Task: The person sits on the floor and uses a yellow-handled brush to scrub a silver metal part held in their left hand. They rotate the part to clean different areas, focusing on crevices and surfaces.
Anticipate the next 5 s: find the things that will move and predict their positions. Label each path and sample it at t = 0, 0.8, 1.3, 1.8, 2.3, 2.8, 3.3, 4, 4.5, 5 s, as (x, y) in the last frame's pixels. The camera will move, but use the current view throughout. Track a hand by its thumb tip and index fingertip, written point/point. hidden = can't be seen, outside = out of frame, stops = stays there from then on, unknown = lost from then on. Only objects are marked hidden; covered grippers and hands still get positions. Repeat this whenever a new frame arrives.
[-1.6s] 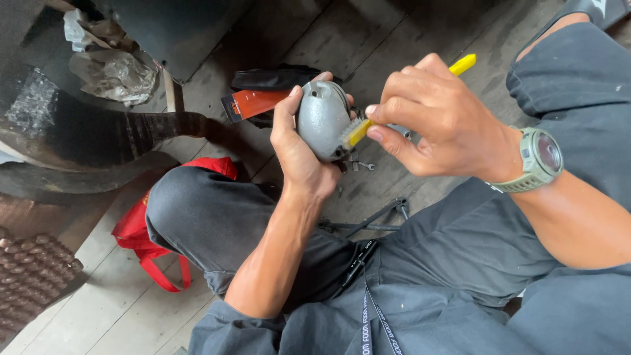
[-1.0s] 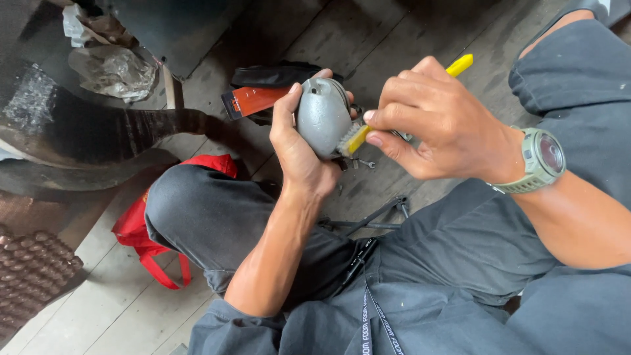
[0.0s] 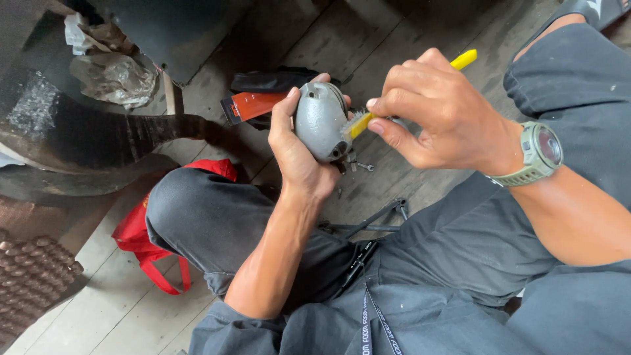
yellow-handled brush: (362, 124) (362, 125) (362, 132) (357, 141) (356, 138) (356, 136) (359, 131) (354, 140) (357, 130) (355, 131)
left hand: (289, 93)/(325, 74) (290, 96)/(326, 76) (291, 95)/(326, 75) (286, 95)/(322, 75) (285, 95)/(321, 75) (285, 95)/(318, 75) (285, 94)/(320, 76) (284, 93)/(315, 74) stops
right hand: (376, 122)/(376, 113) (377, 121)/(377, 112) (372, 130)/(374, 122) (367, 139)/(366, 127) (365, 137)/(366, 126) (365, 134)/(368, 125) (373, 127)/(375, 120) (365, 137)/(364, 127) (369, 125)/(369, 118) (366, 126)/(366, 118)

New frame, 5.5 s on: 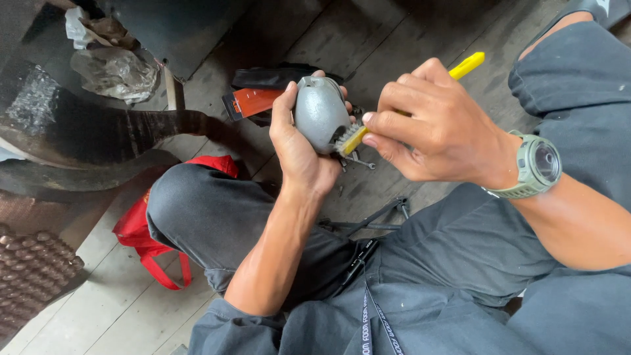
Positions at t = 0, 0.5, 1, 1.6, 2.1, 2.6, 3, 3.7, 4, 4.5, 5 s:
yellow-handled brush: (356, 138) (353, 145) (353, 145) (358, 134) (357, 138) (356, 136) (360, 132) (358, 137) (360, 133) (358, 133) (361, 122)
left hand: (289, 90)/(318, 71) (288, 89)/(316, 72) (287, 88)/(315, 71) (289, 89)/(317, 72) (291, 89)/(317, 72) (290, 85)/(312, 71) (293, 84)/(311, 69) (297, 86)/(311, 69) stops
right hand: (366, 134)/(366, 124) (363, 140)/(365, 131) (363, 139)/(365, 130) (368, 127)/(370, 119) (368, 132)/(367, 124) (368, 129)/(370, 124) (371, 125)/(374, 117) (373, 128)/(372, 119) (371, 128)/(373, 118) (370, 128)/(374, 121) (376, 117)/(379, 109)

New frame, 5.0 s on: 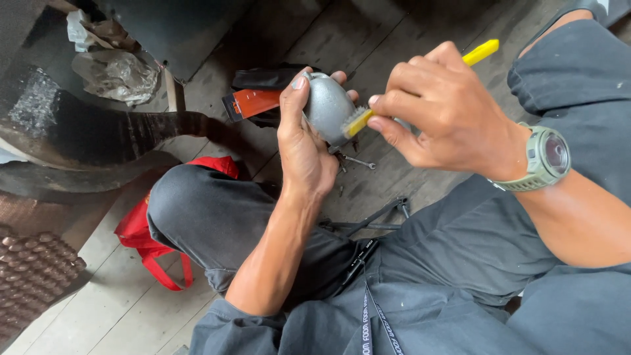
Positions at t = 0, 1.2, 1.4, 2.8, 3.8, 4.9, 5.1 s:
yellow-handled brush: (360, 121) (360, 122) (354, 137) (351, 138) (361, 119) (354, 136) (362, 118)
right hand: (375, 116)/(377, 107) (374, 113)/(375, 107) (364, 130)/(366, 121) (364, 133)/(365, 123) (375, 112)/(376, 105) (366, 129)/(367, 121) (378, 110)/(377, 103)

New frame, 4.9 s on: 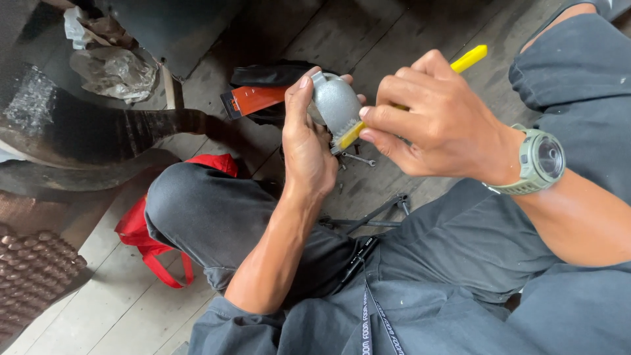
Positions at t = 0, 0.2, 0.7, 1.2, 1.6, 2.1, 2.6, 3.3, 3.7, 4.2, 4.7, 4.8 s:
silver domed metal part: (336, 106) (338, 109) (341, 108) (330, 97) (326, 94) (328, 97) (329, 97) stops
yellow-handled brush: (352, 134) (360, 115) (358, 120) (346, 122) (342, 112) (351, 95) (349, 104) (352, 101) (351, 98) (349, 103) (343, 118) (348, 104)
left hand: (303, 85)/(319, 69) (303, 87)/(320, 69) (304, 84)/(323, 68) (297, 76)/(315, 52) (286, 69)/(313, 50) (282, 66)/(306, 48) (281, 67)/(307, 50) (283, 70)/(311, 50) (284, 71)/(312, 51) (285, 71)/(315, 52) stops
right hand: (364, 126)/(365, 119) (376, 107)/(375, 100) (369, 114)/(371, 105) (358, 118)/(359, 108) (356, 109)/(354, 100) (367, 91)/(368, 86) (365, 98)/(366, 92) (366, 94)/(369, 91) (366, 93)/(367, 89) (364, 97)/(367, 93) (356, 113)/(357, 110) (362, 100)/(363, 96)

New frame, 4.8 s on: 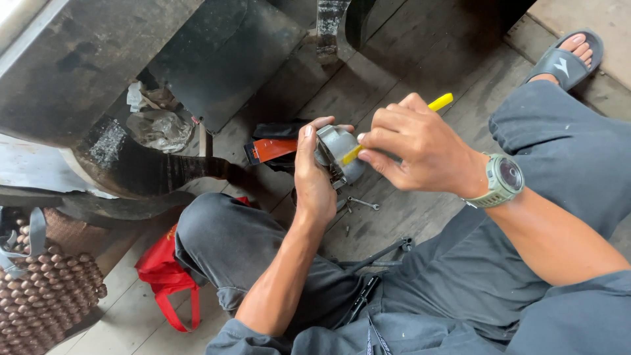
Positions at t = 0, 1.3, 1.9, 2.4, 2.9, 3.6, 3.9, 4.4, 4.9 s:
yellow-handled brush: (352, 155) (353, 155) (347, 170) (350, 164) (350, 166) (352, 165) (351, 164) (355, 159) (351, 166)
left hand: (305, 128)/(330, 116) (309, 129)/(338, 119) (310, 129)/(341, 119) stops
right hand: (364, 152)/(364, 149) (366, 150)/(365, 148) (356, 163)/(357, 160) (361, 159)/(360, 151) (360, 163)/(360, 154) (361, 163)/(360, 153) (362, 161)/(362, 152) (364, 157)/(366, 148) (362, 163)/(361, 155)

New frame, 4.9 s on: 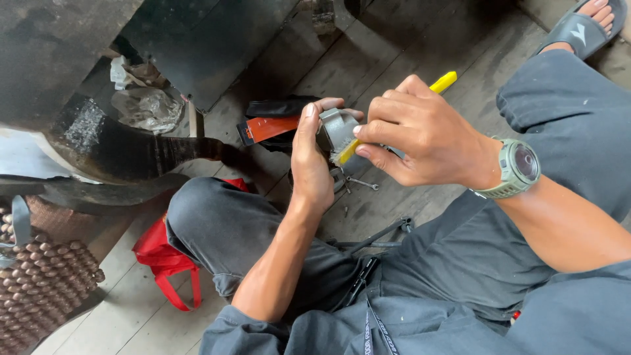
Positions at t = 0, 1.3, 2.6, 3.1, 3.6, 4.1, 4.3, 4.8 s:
yellow-handled brush: (349, 151) (347, 153) (343, 156) (350, 146) (350, 148) (353, 144) (352, 144) (356, 140)
right hand: (360, 146)/(359, 138) (359, 150)/(357, 137) (354, 153)/(351, 141) (361, 142)/(360, 131) (363, 145)/(358, 133) (364, 141)/(363, 131) stops

